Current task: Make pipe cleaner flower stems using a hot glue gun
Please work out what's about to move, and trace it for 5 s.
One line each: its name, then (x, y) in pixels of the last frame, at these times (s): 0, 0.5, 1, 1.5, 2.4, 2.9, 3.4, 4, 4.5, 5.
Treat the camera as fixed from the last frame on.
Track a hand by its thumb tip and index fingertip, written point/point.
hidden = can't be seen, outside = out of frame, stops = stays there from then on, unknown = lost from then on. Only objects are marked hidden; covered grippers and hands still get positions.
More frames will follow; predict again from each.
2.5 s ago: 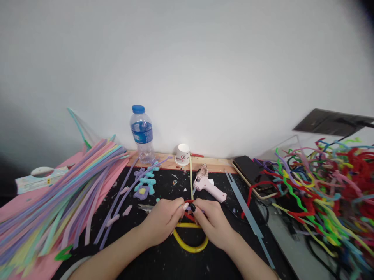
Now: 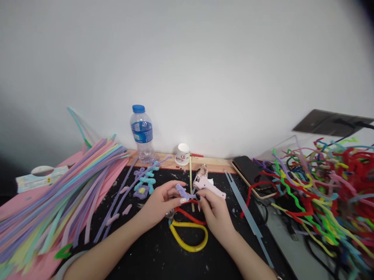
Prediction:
purple coiled pipe cleaner piece: (183, 192) (180, 193) (177, 190) (160, 174) (148, 165) (163, 175) (161, 173) (162, 174) (166, 178) (166, 179)
red and yellow handled scissors: (178, 217) (178, 217) (178, 217) (176, 215) (180, 213) (199, 190) (198, 192) (196, 196) (196, 198) (196, 200)
left hand: (186, 200)/(186, 186) (183, 199)/(185, 190) (179, 194)/(181, 189) (168, 175)/(166, 173) (154, 164)/(152, 164) (169, 175)/(166, 173) (167, 174)/(161, 171) (167, 175)/(161, 171) (173, 181)/(166, 176) (173, 182)/(166, 176)
right hand: (200, 196)/(196, 203) (198, 198)/(193, 205) (197, 200)/(193, 191) (187, 227)/(179, 207) (199, 227)/(200, 223) (200, 200)/(206, 199) (198, 203)/(205, 198) (195, 205)/(203, 203) (194, 206)/(204, 207) (195, 206)/(206, 209)

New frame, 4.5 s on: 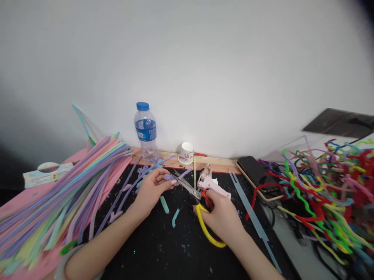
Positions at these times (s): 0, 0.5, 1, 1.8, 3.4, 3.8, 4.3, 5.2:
purple coiled pipe cleaner piece: (169, 178) (169, 179) (173, 181) (179, 163) (177, 175) (177, 179) (177, 183) (177, 184)
red and yellow handled scissors: (200, 199) (200, 201) (200, 201) (184, 205) (182, 206) (182, 209) (173, 236) (169, 240)
left hand: (177, 181)/(170, 176) (177, 182)/(169, 176) (179, 183)/(170, 177) (171, 177)/(170, 173) (177, 193)/(179, 178) (176, 189)/(178, 176) (175, 186)/(177, 178) (175, 190)/(179, 176)
right hand: (198, 206)/(208, 208) (198, 207)/(210, 210) (197, 205)/(210, 212) (197, 215)/(195, 214) (199, 211)/(193, 202) (201, 216)/(198, 213) (193, 250)/(192, 249) (184, 250)/(188, 252)

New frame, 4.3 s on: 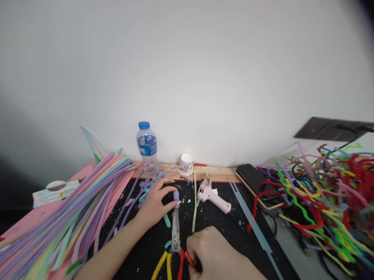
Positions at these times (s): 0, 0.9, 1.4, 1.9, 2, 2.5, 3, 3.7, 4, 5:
purple coiled pipe cleaner piece: (176, 197) (177, 197) (177, 196) (176, 198) (176, 198) (176, 198) (176, 198) (176, 198) (176, 198) (181, 205)
pale yellow pipe cleaner: (195, 201) (195, 201) (195, 201) (192, 199) (192, 200) (177, 211) (179, 216) (213, 235) (224, 232) (230, 233)
left hand: (176, 199)/(178, 190) (176, 203)/(179, 188) (176, 198)/(179, 189) (172, 190)/(175, 186) (173, 191)/(175, 187) (166, 181)/(163, 176) (177, 192)/(170, 172) (183, 198)/(185, 205) (186, 204)/(186, 215) (183, 209)/(187, 197)
right hand: (196, 265)/(195, 265) (187, 266)/(191, 268) (194, 237)/(197, 245) (202, 231)/(192, 226) (200, 231)/(191, 229) (196, 238)/(183, 235) (192, 234)/(181, 233) (194, 224)/(191, 228) (194, 221)/(194, 218) (200, 215)/(193, 211)

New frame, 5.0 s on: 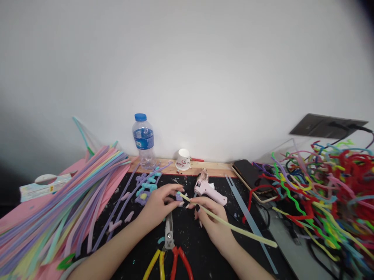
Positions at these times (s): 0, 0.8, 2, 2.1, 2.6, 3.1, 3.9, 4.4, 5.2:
purple coiled pipe cleaner piece: (179, 198) (188, 211) (181, 201) (182, 204) (180, 197) stops
pale yellow pipe cleaner: (227, 224) (234, 221) (228, 200) (230, 202) (225, 203) (225, 218) (220, 205) (222, 208) (225, 217)
left hand: (180, 202)/(184, 190) (187, 207)/(191, 203) (180, 200)/(188, 195) (183, 206)/(190, 203) (189, 215)/(189, 223) (187, 206)/(184, 213) (188, 219)/(191, 221) (187, 211)/(187, 215) (186, 207)/(186, 201)
right hand: (197, 207)/(190, 203) (199, 200)/(200, 213) (198, 198)/(200, 206) (197, 200)/(199, 207) (192, 207)/(195, 214) (192, 209)/(197, 221) (194, 213)/(200, 222) (193, 208)/(196, 220) (192, 205)/(192, 216)

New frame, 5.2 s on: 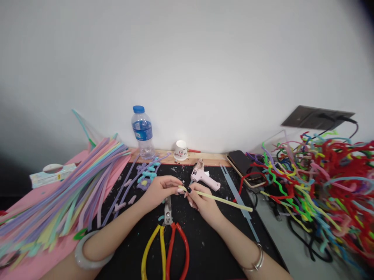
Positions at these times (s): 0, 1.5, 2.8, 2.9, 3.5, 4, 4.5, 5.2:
pale yellow pipe cleaner: (216, 198) (213, 197) (211, 198) (211, 199) (210, 200) (198, 193) (192, 203) (193, 204)
pink hot glue gun: (202, 176) (202, 176) (202, 176) (202, 176) (202, 176) (201, 174) (214, 168) (202, 178)
left hand: (182, 190)/(182, 185) (179, 180)/(181, 181) (178, 180)/(179, 186) (177, 180)/(179, 186) (179, 179)/(181, 185) (172, 173)/(174, 177) (171, 175)/(172, 183) (172, 176)/(172, 186)
right hand: (188, 188)/(187, 197) (193, 186)/(195, 196) (193, 186)/(194, 196) (193, 186)/(194, 196) (193, 188)/(193, 197) (205, 181)/(207, 168) (206, 172)/(205, 178) (198, 185)/(197, 190)

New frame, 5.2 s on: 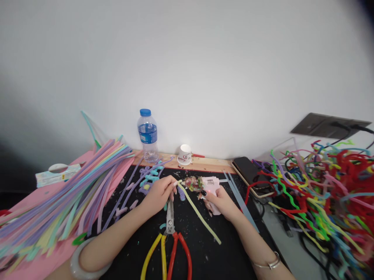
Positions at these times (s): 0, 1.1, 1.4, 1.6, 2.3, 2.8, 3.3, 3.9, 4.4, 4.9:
pale yellow pipe cleaner: (198, 213) (198, 212) (198, 211) (197, 211) (198, 209) (196, 203) (216, 209) (224, 215) stops
pink hot glue gun: (208, 186) (208, 185) (208, 185) (208, 185) (207, 178) (202, 182) stops
left hand: (177, 182)/(176, 192) (175, 182)/(175, 191) (175, 181)/(175, 191) (174, 181)/(174, 191) (175, 180)/(175, 190) (173, 178)/(173, 186) (180, 187)/(179, 197) (184, 199)/(187, 191) (182, 194)/(187, 188) (182, 196)/(187, 192)
right hand: (203, 193)/(202, 198) (202, 193)/(202, 199) (201, 192)/(203, 199) (202, 193)/(203, 199) (210, 186)/(208, 176) (206, 189)/(206, 178) (197, 200)/(200, 204) (198, 196)/(199, 207) (198, 197)/(197, 206) (197, 197)/(196, 207)

